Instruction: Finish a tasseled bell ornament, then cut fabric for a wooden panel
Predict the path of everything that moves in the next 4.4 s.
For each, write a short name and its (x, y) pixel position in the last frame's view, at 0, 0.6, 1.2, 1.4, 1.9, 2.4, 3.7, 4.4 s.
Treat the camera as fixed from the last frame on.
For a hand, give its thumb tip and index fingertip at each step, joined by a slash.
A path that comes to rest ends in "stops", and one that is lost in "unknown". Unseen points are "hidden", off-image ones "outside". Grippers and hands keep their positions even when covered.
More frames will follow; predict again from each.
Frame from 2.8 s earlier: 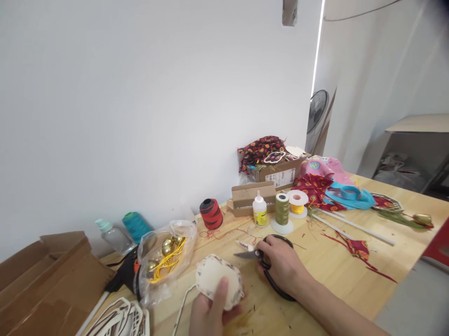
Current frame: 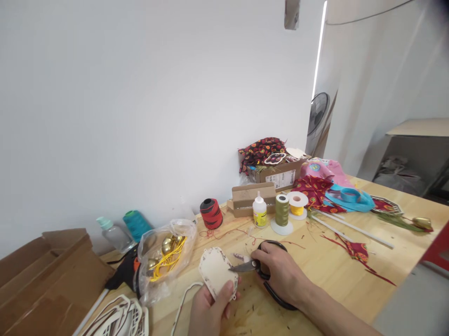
cream wooden panel with cutout border: (218, 273) (216, 273) (220, 277) (238, 289) (225, 283) (220, 284) (227, 290) (219, 282)
left hand: (238, 280)/(238, 281) (233, 280)/(233, 280) (237, 283)/(235, 286) (250, 294)/(245, 298) (236, 275)/(238, 279) (232, 272)/(229, 274) (237, 276)/(238, 280) (233, 271)/(233, 275)

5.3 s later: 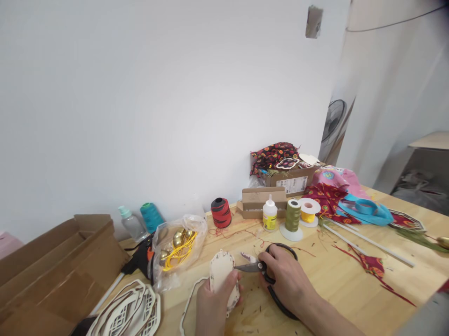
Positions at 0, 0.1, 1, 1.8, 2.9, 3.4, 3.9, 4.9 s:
cream wooden panel with cutout border: (224, 280) (224, 281) (226, 281) (228, 285) (226, 283) (230, 286) (227, 291) (226, 290)
left hand: (238, 268)/(236, 274) (239, 268)/(235, 273) (241, 269)/(238, 277) (243, 271)/(241, 282) (243, 272)/(240, 282) (246, 273)/(242, 282) (242, 273)/(236, 275) (240, 270)/(237, 277)
right hand: (270, 273)/(261, 269) (271, 273)/(263, 269) (270, 273)/(263, 270) (270, 273)/(264, 269) (274, 276)/(266, 272) (270, 262)/(262, 256) (272, 267)/(260, 264) (271, 269)/(263, 266)

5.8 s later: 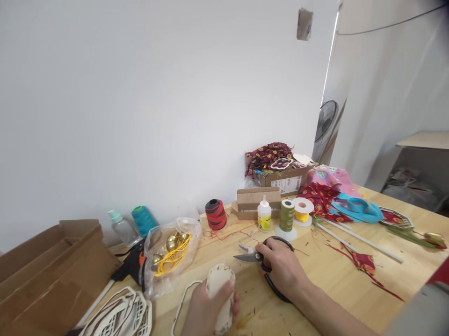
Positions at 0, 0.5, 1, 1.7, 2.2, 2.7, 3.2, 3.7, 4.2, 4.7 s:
cream wooden panel with cutout border: (221, 297) (224, 298) (225, 300) (241, 302) (236, 298) (227, 273) (218, 274) (208, 276) stops
black-handled scissors: (265, 262) (261, 270) (264, 267) (257, 285) (253, 285) (262, 262) (261, 267) (258, 263) stops
left hand: (240, 277)/(234, 293) (239, 274)/(235, 286) (239, 276)/(234, 289) (252, 291)/(248, 293) (248, 291)/(245, 293) (234, 279)/(227, 259) unknown
right hand: (271, 261)/(260, 256) (266, 271)/(256, 266) (267, 266)/(258, 263) (258, 285)/(240, 279) (252, 283)/(236, 278) (247, 266)/(242, 248) (257, 269)/(243, 257) (261, 266)/(251, 261) stops

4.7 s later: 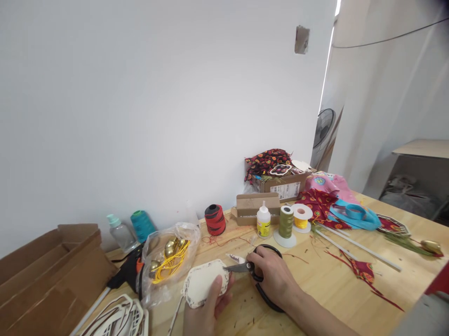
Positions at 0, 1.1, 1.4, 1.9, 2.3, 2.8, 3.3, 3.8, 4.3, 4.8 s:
cream wooden panel with cutout border: (206, 282) (207, 282) (207, 283) (205, 284) (212, 286) (234, 303) (229, 314) (228, 315) (226, 316) (231, 319)
black-handled scissors: (255, 271) (255, 272) (255, 272) (255, 273) (257, 270) (257, 287) (254, 279) stops
left hand: (221, 276)/(214, 268) (222, 277)/(215, 270) (223, 275)/(216, 270) (221, 277)/(212, 270) (227, 282)/(224, 278) (246, 289)/(243, 284) (240, 285)/(237, 285) (236, 280)/(238, 290) (239, 281)/(239, 296) (241, 285)/(238, 298)
right hand: (260, 273)/(250, 268) (258, 274)/(250, 270) (258, 274)/(250, 269) (259, 275)/(249, 271) (260, 271)/(250, 264) (247, 291)/(239, 285) (262, 281)/(245, 275) (261, 284)/(249, 281) stops

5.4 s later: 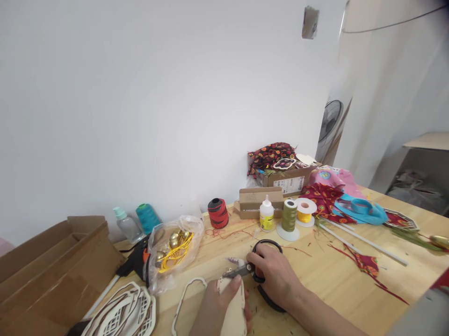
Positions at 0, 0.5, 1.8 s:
cream wooden panel with cutout border: (232, 307) (239, 311) (219, 281)
black-handled scissors: (257, 271) (254, 288) (264, 261)
left hand: (241, 271)/(245, 295) (252, 303)/(253, 296) (235, 280)/(236, 277)
right hand: (265, 271)/(253, 270) (247, 293)/(238, 284) (267, 263)/(255, 256)

